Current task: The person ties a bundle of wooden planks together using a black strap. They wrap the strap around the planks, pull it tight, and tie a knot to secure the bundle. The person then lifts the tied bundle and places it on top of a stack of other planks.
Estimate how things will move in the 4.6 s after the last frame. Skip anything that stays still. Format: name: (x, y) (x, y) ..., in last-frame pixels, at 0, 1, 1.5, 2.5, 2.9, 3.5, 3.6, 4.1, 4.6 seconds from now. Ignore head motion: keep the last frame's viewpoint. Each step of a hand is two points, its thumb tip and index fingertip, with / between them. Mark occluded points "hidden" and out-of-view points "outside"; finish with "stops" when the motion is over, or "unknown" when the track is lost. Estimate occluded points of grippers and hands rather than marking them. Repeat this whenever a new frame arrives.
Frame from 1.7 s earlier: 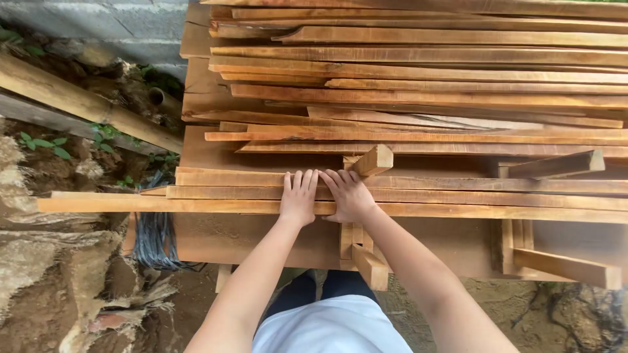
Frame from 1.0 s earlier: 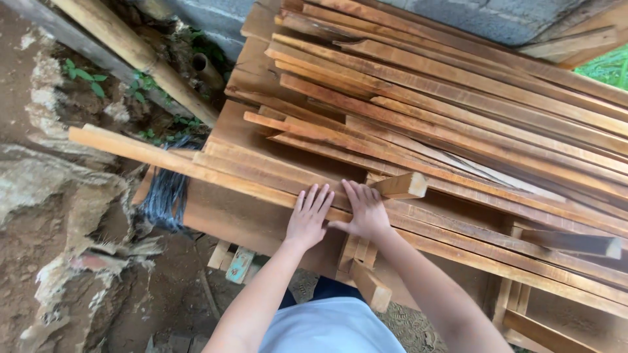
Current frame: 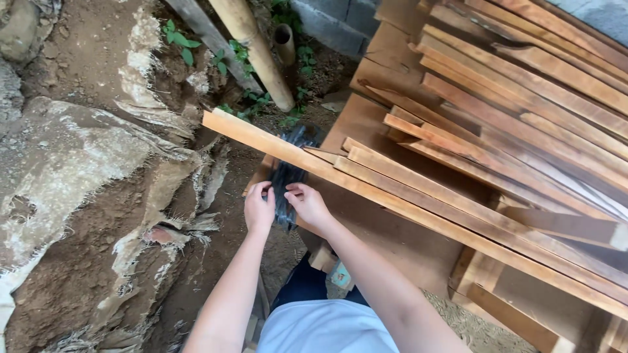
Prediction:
black plastic strap: hidden (299, 186) (406, 181) (483, 242) (477, 257) (502, 258) (497, 259) (460, 235) (480, 218)
left hand: (272, 190)/(271, 185) (281, 190)/(277, 188) (300, 198)/(294, 190) (389, 222)/(400, 216) (394, 219)/(392, 217) (419, 246)/(428, 251) (424, 244)/(430, 253) (440, 250)/(440, 265) (477, 269)/(473, 286)
right hand: (287, 196)/(287, 189) (304, 196)/(299, 199) (409, 191)/(404, 193) (449, 178)/(448, 190) (448, 191)/(441, 194) (515, 262)/(497, 248) (510, 253)/(494, 241) (482, 236)/(482, 232) (478, 216)/(471, 213)

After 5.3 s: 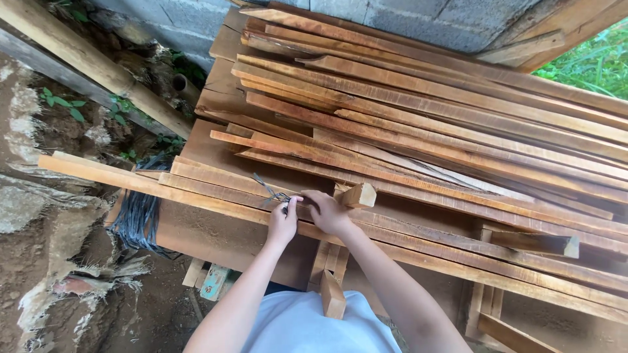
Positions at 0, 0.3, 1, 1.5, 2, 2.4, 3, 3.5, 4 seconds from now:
black plastic strap: (287, 200) (295, 201) (301, 194) (304, 199) (304, 195) (315, 183) (291, 195) (299, 212) (312, 180)
left hand: (295, 198)/(304, 209) (280, 218)/(281, 216) (297, 234)/(291, 233) (298, 237)/(294, 242) (297, 247)/(300, 256) (303, 229)/(297, 235) (309, 208)/(303, 205) (302, 196)/(309, 199) (304, 232)/(307, 231)
right hand: (307, 208)/(302, 193) (311, 197)/(308, 195) (307, 196)/(307, 195) (308, 196)/(306, 195) (308, 195)/(310, 195) (326, 185)/(319, 191) (283, 201)/(285, 198) (306, 201)/(301, 196) (317, 183)/(310, 182)

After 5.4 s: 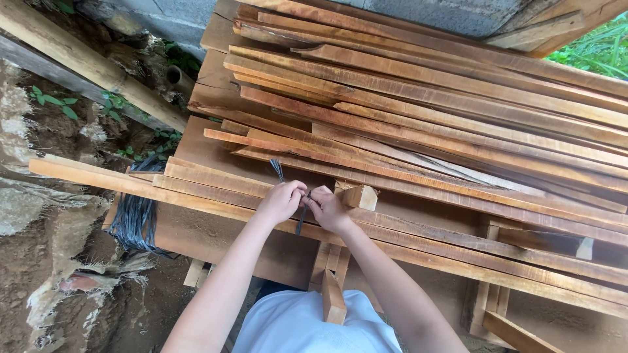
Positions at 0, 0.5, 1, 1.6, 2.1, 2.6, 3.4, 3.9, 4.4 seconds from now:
black plastic strap: (303, 201) (296, 201) (306, 185) (308, 184) (308, 187) (307, 188) (304, 201) stops
left hand: (296, 191)/(306, 191) (308, 217)/(299, 211) (299, 252)/(299, 250) (293, 255)/(297, 247) (292, 250)/(292, 251) (290, 272)/(286, 273) (308, 185)/(307, 185) (305, 209)/(307, 187) (300, 198)/(301, 200)
right hand: (304, 198)/(311, 209) (303, 195)/(311, 208) (315, 185)/(309, 188) (311, 192)/(311, 187) (311, 189)/(308, 187) (311, 189)/(307, 186) (306, 197)/(305, 198) (310, 188)/(308, 199) (309, 185)/(310, 194)

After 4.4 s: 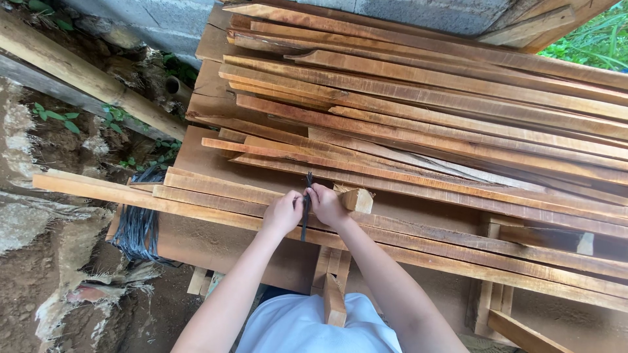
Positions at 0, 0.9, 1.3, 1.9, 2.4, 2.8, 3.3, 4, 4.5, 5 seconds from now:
left hand: (299, 202)/(300, 203) (304, 201)/(304, 202) (307, 206)/(306, 210) (304, 202)/(307, 213) (305, 202)/(302, 213) (307, 201)/(309, 214) (303, 201)/(305, 216) (299, 200)/(300, 207) (300, 200)/(301, 206) (306, 206)/(304, 217)
right hand: (307, 188)/(308, 198) (310, 201)/(302, 198) (312, 201)/(303, 196) (309, 202)/(308, 194) (308, 190)/(314, 171) (317, 189)/(318, 178) (311, 203)/(303, 196) (305, 208)/(310, 204) (309, 195)/(310, 199) (311, 188)/(310, 191)

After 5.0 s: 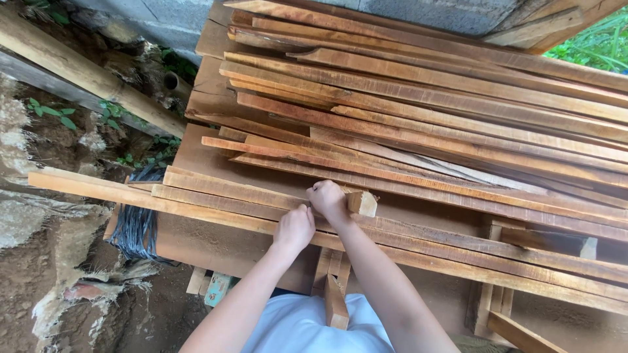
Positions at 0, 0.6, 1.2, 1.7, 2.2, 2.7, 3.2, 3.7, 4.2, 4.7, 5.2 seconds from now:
black plastic strap: (309, 207) (309, 209) (310, 211) (311, 212) (308, 212) (316, 200) (311, 215) (313, 214) (312, 220) (310, 216) (314, 207)
left hand: (309, 210)/(306, 222) (305, 213)/(305, 230) (310, 216)/(304, 235) (317, 221)/(316, 239) (303, 193)/(310, 198) (314, 192)/(313, 201) (307, 198)/(308, 204) (312, 235)/(312, 247) (314, 237)/(314, 254) (309, 209)/(311, 222) (311, 211)/(313, 228)

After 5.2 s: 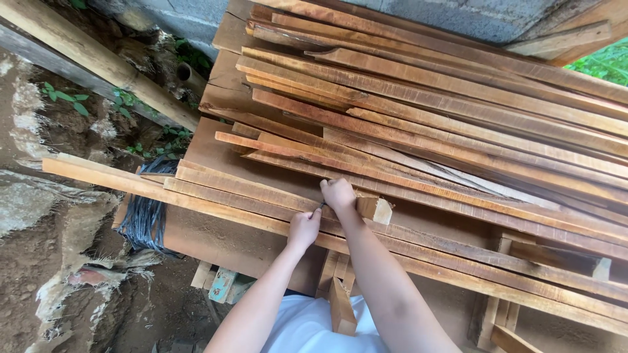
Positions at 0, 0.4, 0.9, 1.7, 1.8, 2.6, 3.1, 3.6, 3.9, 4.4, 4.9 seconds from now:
left hand: (319, 211)/(320, 227) (321, 210)/(321, 224) (320, 210)/(319, 224) (319, 214)/(318, 235) (320, 215)/(320, 234) (316, 210)/(316, 224) (314, 218)/(314, 237) (315, 218)/(312, 237) (315, 219)/(312, 239) (306, 186)/(302, 205) (315, 206)/(316, 193)
right hand: (324, 184)/(325, 190) (322, 196)/(332, 202) (320, 196)/(320, 202) (318, 193)/(320, 199) (319, 193)/(320, 198) (317, 188)/(313, 199) (321, 191)/(322, 200) (323, 201)/(319, 206) (318, 200)/(316, 196) (320, 199)/(317, 200) (323, 193)/(318, 200)

